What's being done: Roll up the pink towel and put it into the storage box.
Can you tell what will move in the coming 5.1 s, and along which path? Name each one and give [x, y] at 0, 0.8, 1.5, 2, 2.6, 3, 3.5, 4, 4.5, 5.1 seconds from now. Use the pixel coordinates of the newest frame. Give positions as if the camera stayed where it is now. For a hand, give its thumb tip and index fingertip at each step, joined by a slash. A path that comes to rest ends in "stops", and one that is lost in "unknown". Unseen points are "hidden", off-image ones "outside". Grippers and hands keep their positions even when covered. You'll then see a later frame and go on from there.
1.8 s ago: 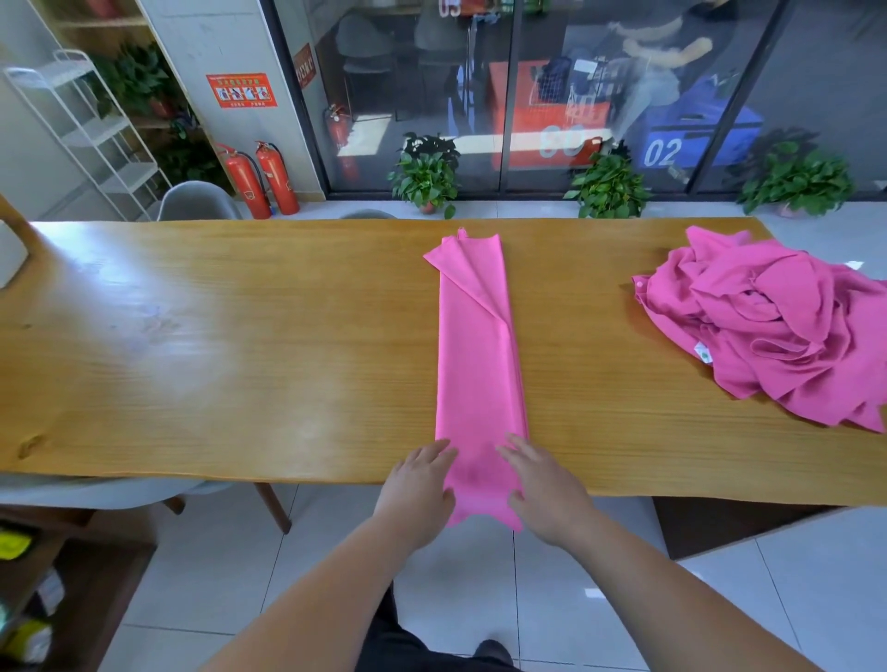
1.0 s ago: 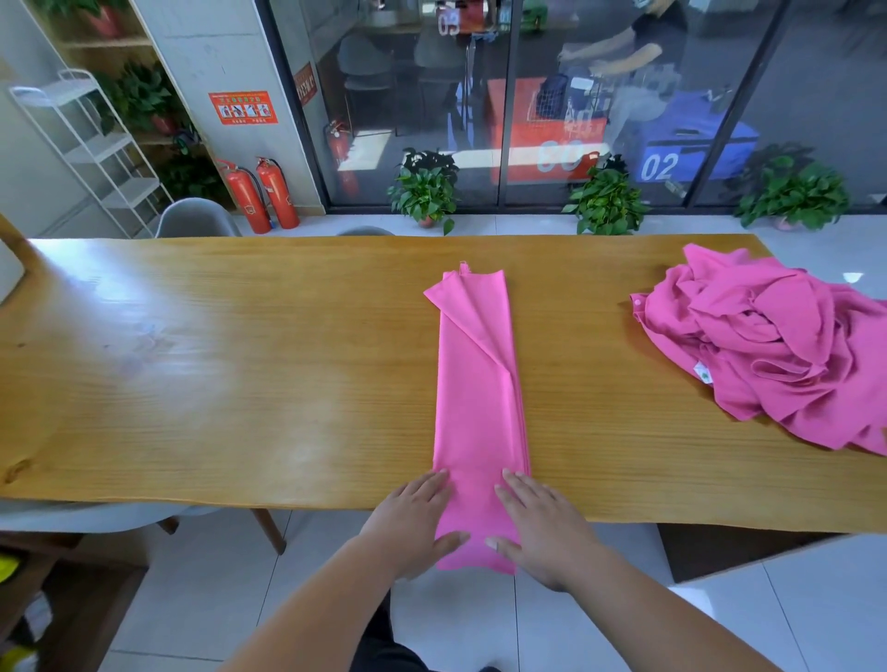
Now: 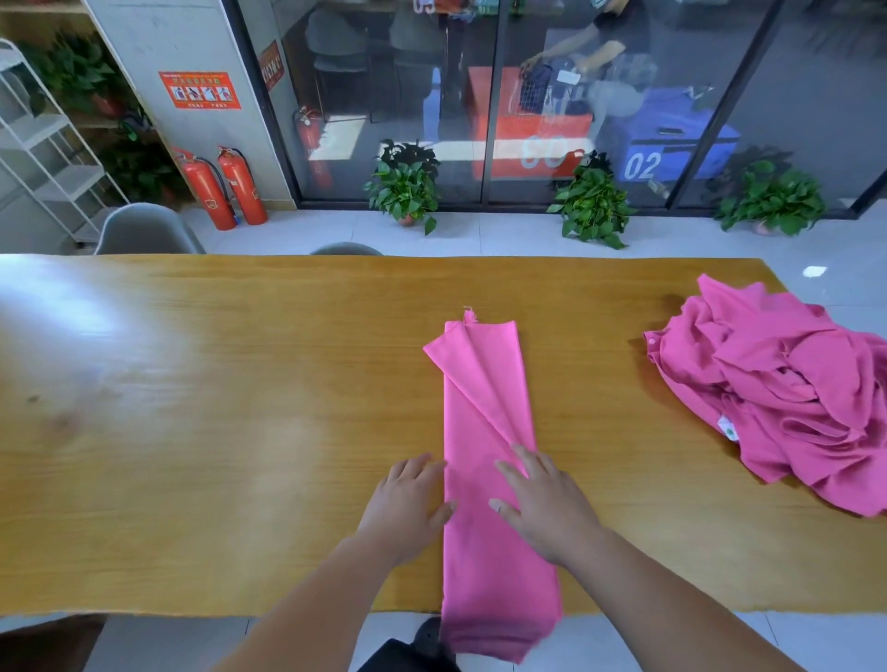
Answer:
pink towel with a hanging loop: [491, 478] [488, 446] [493, 438] [491, 429] [490, 422] [492, 397] [493, 378] [493, 374] [489, 402] [483, 396]
left hand: [455, 500]/[446, 460] [445, 419]/[425, 385] [463, 413]/[462, 377] [465, 366]/[446, 339] [459, 339]/[454, 337] [456, 312]/[460, 318] [458, 286]/[457, 299] [454, 290]/[454, 302] [430, 347]/[420, 329] [424, 372]/[415, 344]
right hand: [493, 496]/[500, 456] [486, 401]/[496, 374] [520, 395]/[521, 361] [515, 356]/[521, 331] [509, 345]/[513, 342] [516, 307]/[513, 294] [519, 287]/[520, 269] [516, 288]/[525, 276] [498, 333]/[507, 316] [451, 340]/[466, 312]

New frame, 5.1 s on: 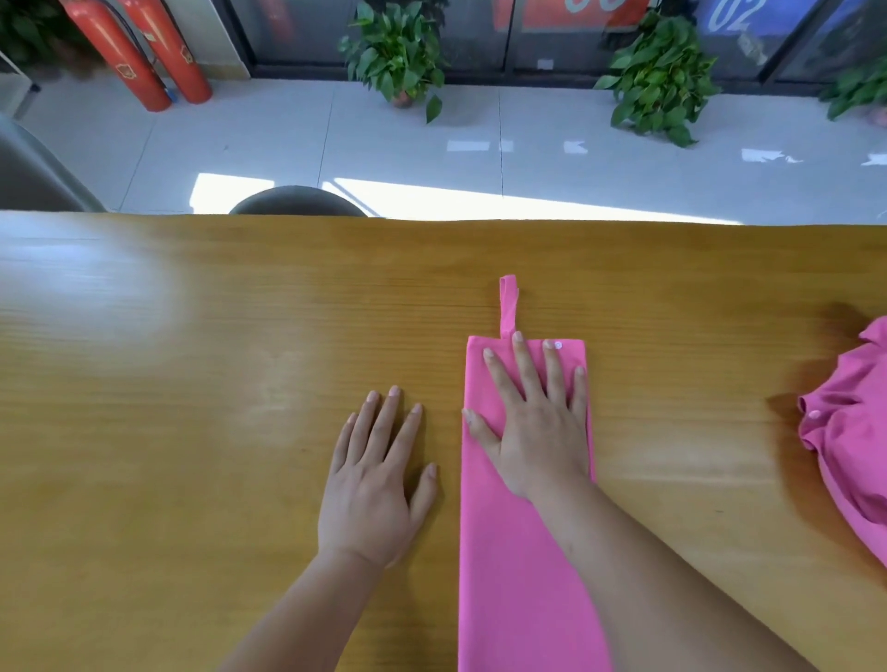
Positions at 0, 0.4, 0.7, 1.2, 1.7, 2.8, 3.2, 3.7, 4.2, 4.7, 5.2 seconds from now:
pink towel with a hanging loop: [527, 527] [525, 520] [528, 525] [525, 477] [525, 455] [532, 474] [529, 470] [536, 489] [544, 527] [550, 515] [557, 528]
left hand: [427, 462]/[412, 408] [429, 464]/[411, 407] [432, 464]/[412, 407] [431, 463]/[409, 407] [431, 464]/[411, 406] [431, 463]/[410, 407] [432, 464]/[411, 408] [474, 542]/[463, 480] outside/[515, 646] outside/[500, 658] outside
right hand: [473, 406]/[498, 348] [468, 392]/[495, 340] [470, 462]/[502, 400] [472, 403]/[502, 349] [471, 404]/[501, 349] [483, 545]/[518, 472] [482, 574]/[516, 500] [505, 609]/[521, 542] outside/[574, 653] outside outside

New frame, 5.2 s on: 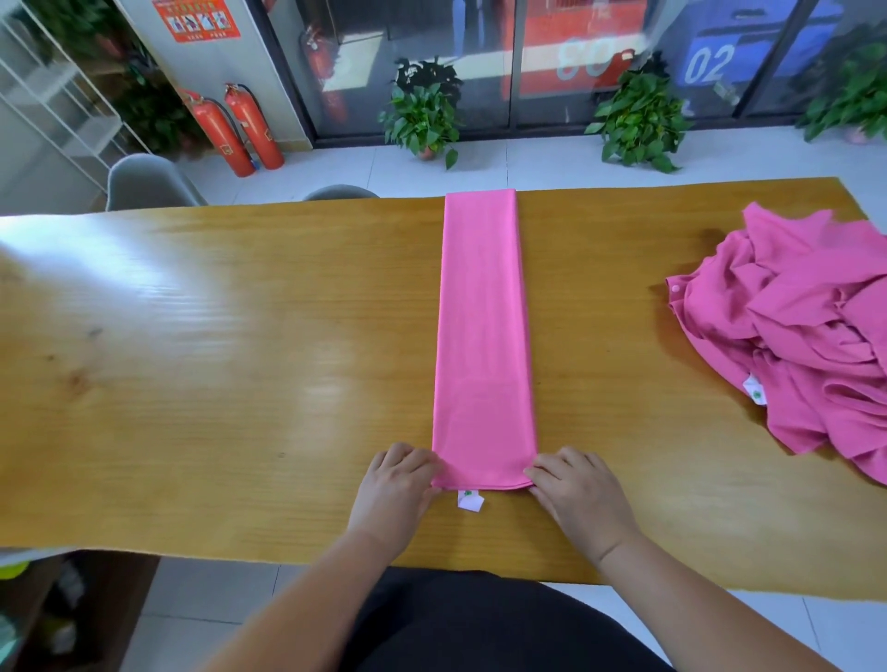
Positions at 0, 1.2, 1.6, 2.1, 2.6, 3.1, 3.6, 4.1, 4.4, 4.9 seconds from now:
pink towel with a hanging loop: [484, 339] [483, 336] [482, 332] [481, 330] [480, 324] [481, 322] [480, 317] [482, 317] [481, 314] [480, 309]
left hand: [437, 492]/[442, 477] [436, 462]/[438, 455] [441, 454]/[440, 444] [441, 477]/[447, 458] [442, 433]/[434, 423] [428, 443]/[444, 437] [435, 432]/[434, 408] [440, 415]/[432, 409] [434, 436]/[443, 423] [437, 420]/[430, 396]
right hand: [539, 488]/[536, 477] [527, 482]/[532, 467] [532, 456]/[535, 447] [532, 477]/[527, 453] [528, 442]/[528, 432] [545, 439]/[529, 432] [532, 435]/[525, 417] [527, 413]/[541, 405] [542, 436]/[529, 414] [527, 416]/[529, 389]

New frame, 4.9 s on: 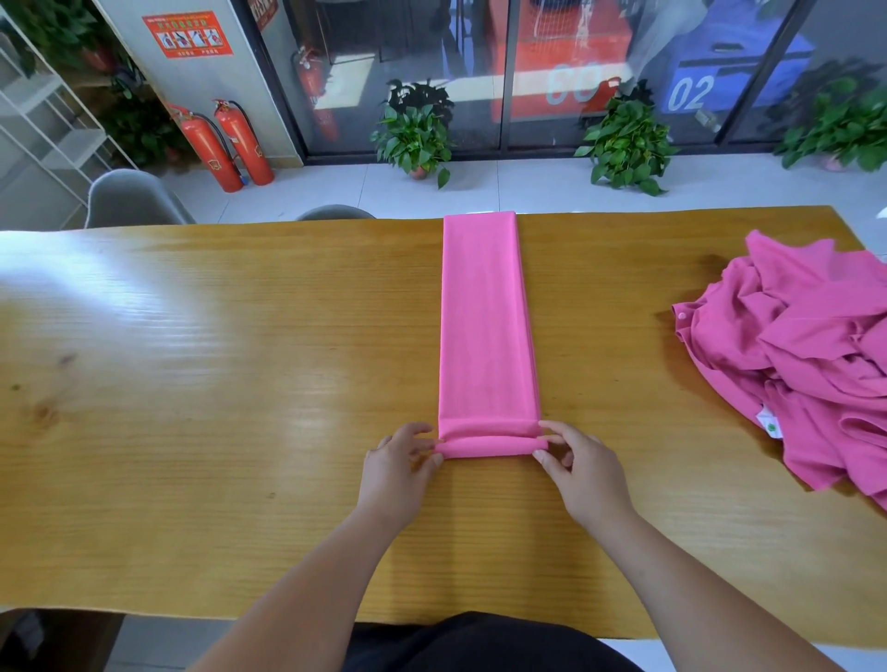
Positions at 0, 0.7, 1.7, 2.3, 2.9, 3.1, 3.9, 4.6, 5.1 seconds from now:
pink towel with a hanging loop: [486, 338] [487, 344] [486, 344] [486, 336] [487, 341] [488, 339] [492, 355] stops
left hand: [441, 456]/[434, 430] [432, 464]/[441, 452] [435, 453]/[446, 444] [440, 452]/[441, 421] [438, 440]/[443, 435] [437, 446]/[446, 434] [445, 447]/[438, 428] [452, 437]/[449, 418] [452, 441]/[455, 435]
right hand: [537, 452]/[538, 422] [548, 460]/[539, 447] [537, 450]/[536, 450] [538, 451]/[533, 425] [542, 441]/[541, 437] [550, 453]/[542, 433] [542, 443]/[538, 429] [538, 444]/[533, 424] [543, 447]/[541, 438]

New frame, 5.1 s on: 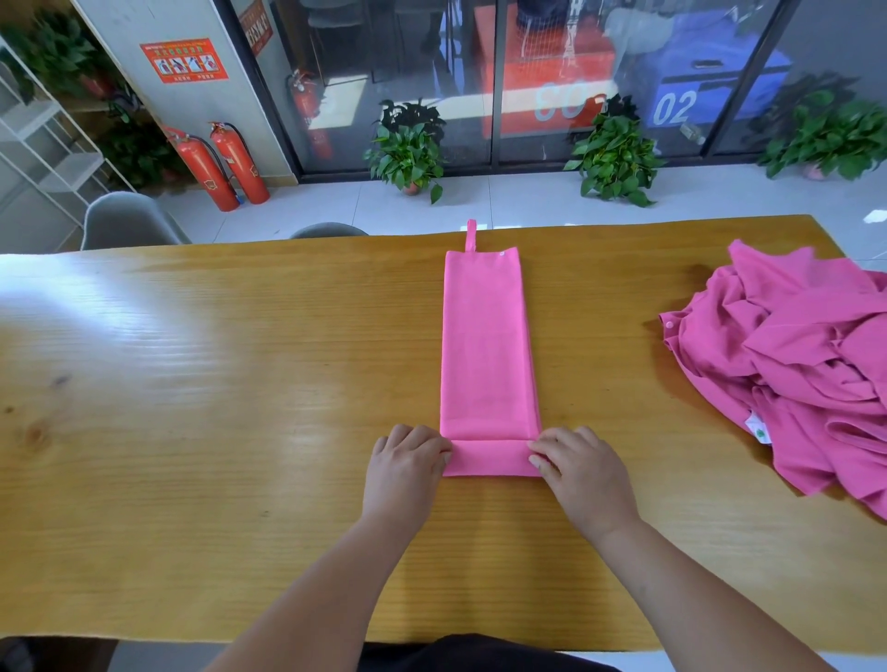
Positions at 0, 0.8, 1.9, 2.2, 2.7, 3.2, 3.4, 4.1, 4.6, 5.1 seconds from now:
pink towel with a hanging loop: [488, 371] [491, 382] [496, 389] [499, 395] [498, 396] [500, 411] [500, 410] [497, 419] [496, 412] [498, 421]
left hand: [445, 454]/[448, 448] [444, 458]/[447, 447] [451, 482]/[451, 444] [450, 462]/[446, 438] [458, 470]/[452, 444] [454, 460]/[448, 444] [452, 456]/[457, 446] [460, 464]/[455, 445] [461, 467]/[454, 434] [455, 453]/[457, 444]
right hand: [536, 459]/[533, 449] [537, 455]/[536, 455] [540, 492]/[542, 450] [541, 467]/[540, 439] [538, 476]/[544, 449] [537, 462]/[541, 444] [539, 461]/[543, 454] [536, 458]/[537, 441] [533, 468]/[534, 433] [535, 458]/[535, 443]

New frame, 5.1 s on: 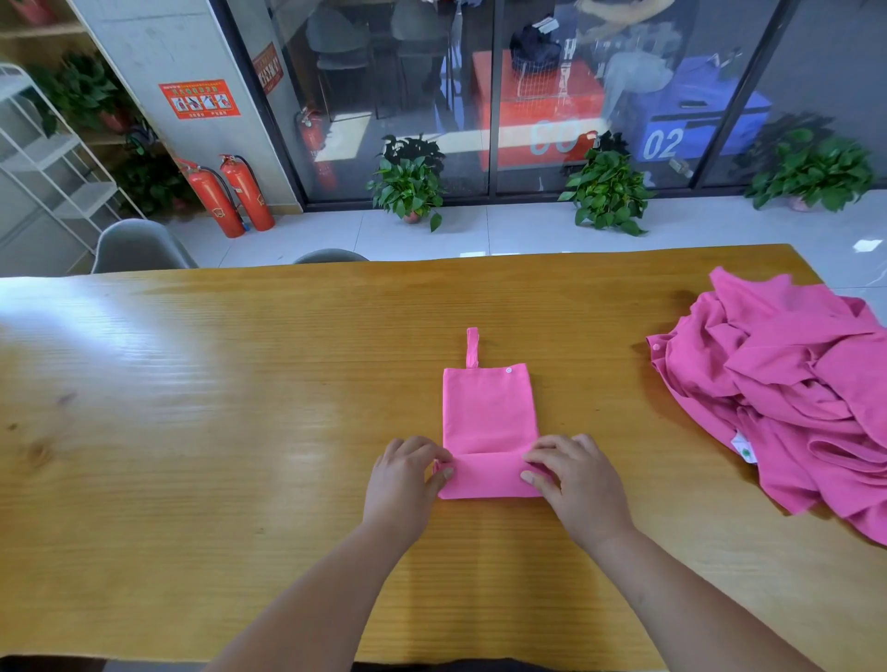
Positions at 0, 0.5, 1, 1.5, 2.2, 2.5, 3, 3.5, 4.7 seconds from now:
pink towel with a hanging loop: [491, 439] [491, 444] [492, 459] [495, 465] [494, 462] [494, 471] [493, 462] [487, 474] [456, 483]
left hand: [449, 470]/[450, 461] [449, 477]/[446, 450] [451, 486]/[450, 472] [448, 493]/[444, 460] [449, 487]/[449, 449] [442, 476]/[448, 450] [454, 484]/[448, 445] [449, 460]/[438, 434] [470, 460]/[433, 431]
right hand: [526, 475]/[526, 461] [526, 478]/[523, 448] [529, 489]/[535, 471] [528, 481]/[528, 456] [526, 490]/[527, 459] [525, 477]/[525, 457] [523, 486]/[527, 454] [523, 464]/[511, 453] [511, 485]/[503, 450]

